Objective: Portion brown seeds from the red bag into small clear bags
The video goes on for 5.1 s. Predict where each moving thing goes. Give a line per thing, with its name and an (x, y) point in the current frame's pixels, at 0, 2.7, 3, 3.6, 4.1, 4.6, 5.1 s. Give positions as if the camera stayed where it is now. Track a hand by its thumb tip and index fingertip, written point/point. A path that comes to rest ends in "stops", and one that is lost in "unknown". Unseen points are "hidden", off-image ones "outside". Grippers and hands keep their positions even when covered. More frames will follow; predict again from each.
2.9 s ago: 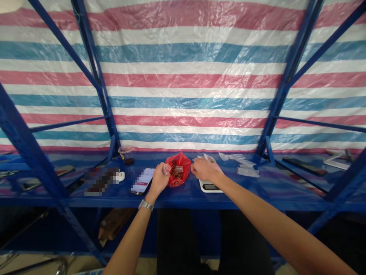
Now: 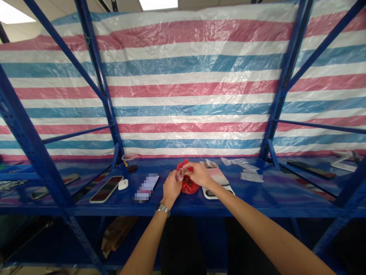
small clear zip bag of seeds: (179, 176) (176, 182) (171, 179) (179, 178) (180, 178) (177, 178) (175, 178)
small metal scoop cup: (184, 173) (191, 187) (188, 183) (188, 174) (183, 174) (182, 174) (191, 173)
left hand: (181, 177)/(180, 179) (189, 189)/(188, 184) (181, 183)/(179, 178) (184, 179)/(183, 178) (183, 180)/(183, 177) (184, 178)/(181, 178) (180, 180)/(178, 179)
right hand: (187, 172)/(182, 171) (197, 186)/(188, 185) (191, 186)/(183, 182) (190, 177)/(183, 173) (188, 176)/(180, 173) (184, 174)/(178, 171) (193, 178)/(188, 173)

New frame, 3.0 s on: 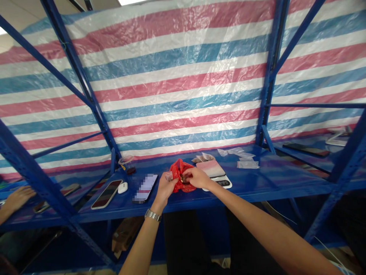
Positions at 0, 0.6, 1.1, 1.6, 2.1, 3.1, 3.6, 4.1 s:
small clear zip bag of seeds: (169, 176) (177, 175) (177, 175) (174, 176) (172, 175) (165, 165) (161, 160) (153, 167)
small metal scoop cup: (185, 179) (184, 170) (179, 171) (177, 170) (188, 169) hidden hidden hidden
left hand: (178, 179)/(176, 175) (181, 175)/(180, 174) (181, 176)/(180, 173) (180, 174)/(178, 175) (177, 177)/(175, 176) (168, 170)/(168, 166) (167, 165)/(163, 163) (160, 161)/(157, 164)
right hand: (189, 181)/(181, 178) (186, 172)/(179, 170) (184, 172)/(176, 170) (180, 171)/(174, 168) (190, 173)/(185, 169) (181, 171)/(183, 161) (188, 159)/(187, 148) (195, 157)/(190, 153)

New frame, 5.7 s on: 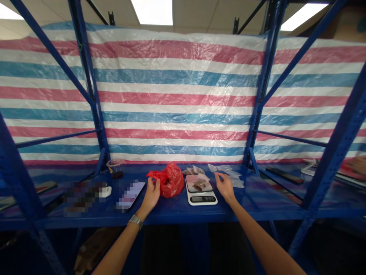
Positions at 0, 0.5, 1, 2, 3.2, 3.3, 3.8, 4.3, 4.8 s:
small clear zip bag of seeds: (200, 184) (200, 184) (200, 184) (200, 184) (198, 181) (196, 179) (177, 176) (167, 188) (162, 187)
left hand: (160, 179)/(157, 178) (159, 179)/(157, 178) (160, 181)/(157, 182) (156, 180)/(155, 181) (165, 181)/(166, 176) (182, 182)/(181, 176) (180, 179)/(178, 171) (165, 193)/(166, 189) (164, 191)/(165, 188)
right hand: (216, 173)/(214, 173) (218, 174)/(214, 176) (209, 166)/(204, 171) (220, 169)/(214, 176) (203, 171)/(202, 174) (199, 169)/(198, 172) (176, 170)/(176, 174) (175, 181)/(176, 184) (174, 183)/(172, 184)

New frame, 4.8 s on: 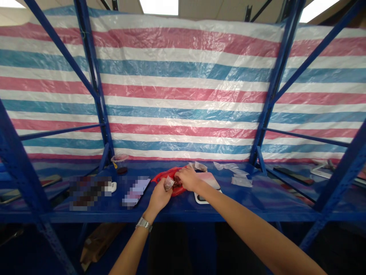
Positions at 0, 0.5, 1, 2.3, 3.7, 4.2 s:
small clear zip bag of seeds: (168, 183) (162, 182) (172, 182) (190, 173) (204, 180) (204, 180)
left hand: (170, 188)/(171, 184) (168, 184)/(168, 181) (173, 185)/(173, 182) (176, 187)/(173, 177) (171, 184)/(170, 180) (170, 184)/(170, 180)
right hand: (180, 180)/(178, 180) (176, 182)/(170, 182) (181, 175)/(174, 174) (197, 169)/(196, 170) (227, 171)/(221, 175) (226, 172)/(221, 176)

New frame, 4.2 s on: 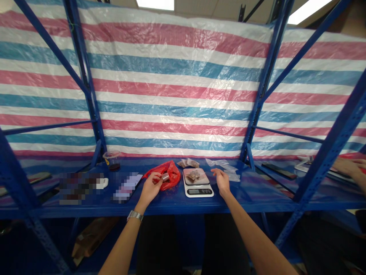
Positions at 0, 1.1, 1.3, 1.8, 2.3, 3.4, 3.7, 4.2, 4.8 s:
small clear zip bag of seeds: (194, 176) (194, 176) (194, 176) (191, 168) (173, 171) (172, 173) (171, 173) (174, 169) (197, 176)
left hand: (161, 180)/(161, 176) (162, 179)/(161, 178) (162, 178)/(162, 177) (167, 176)/(168, 173) (172, 167)/(175, 171) (172, 171)/(173, 173) (171, 172)/(172, 174) (166, 167)/(166, 159) (160, 174)/(162, 170)
right hand: (215, 169)/(211, 172) (204, 170)/(204, 173) (203, 172)/(204, 175) (194, 159)/(194, 161) (170, 159)/(167, 161) (168, 164)/(166, 167) (168, 164)/(165, 166) (180, 160)/(179, 163) (203, 168)/(201, 169)

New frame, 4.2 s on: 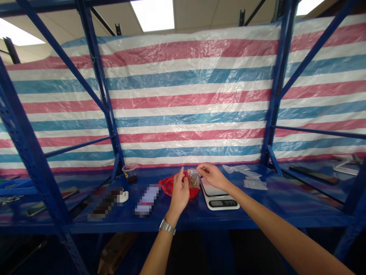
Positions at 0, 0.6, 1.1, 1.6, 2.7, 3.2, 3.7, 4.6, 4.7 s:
small clear zip bag of seeds: (193, 179) (218, 185) (217, 186) (217, 186) (217, 186) (218, 185) (212, 180) (190, 181) (198, 178)
left hand: (185, 177)/(184, 169) (178, 185)/(179, 180) (173, 183)/(175, 182) (173, 185)/(176, 183) (174, 188)/(176, 185) (178, 190)/(178, 185) (194, 188)/(193, 180) (192, 185)/(188, 174) (201, 183)/(197, 172)
right hand: (199, 169)/(197, 172) (223, 176)/(221, 176) (234, 174)/(229, 176) (234, 174)/(230, 177) (226, 175)/(221, 176) (222, 179)/(221, 179) (213, 172)/(212, 173) (223, 172)/(221, 176) (223, 171)/(220, 174)

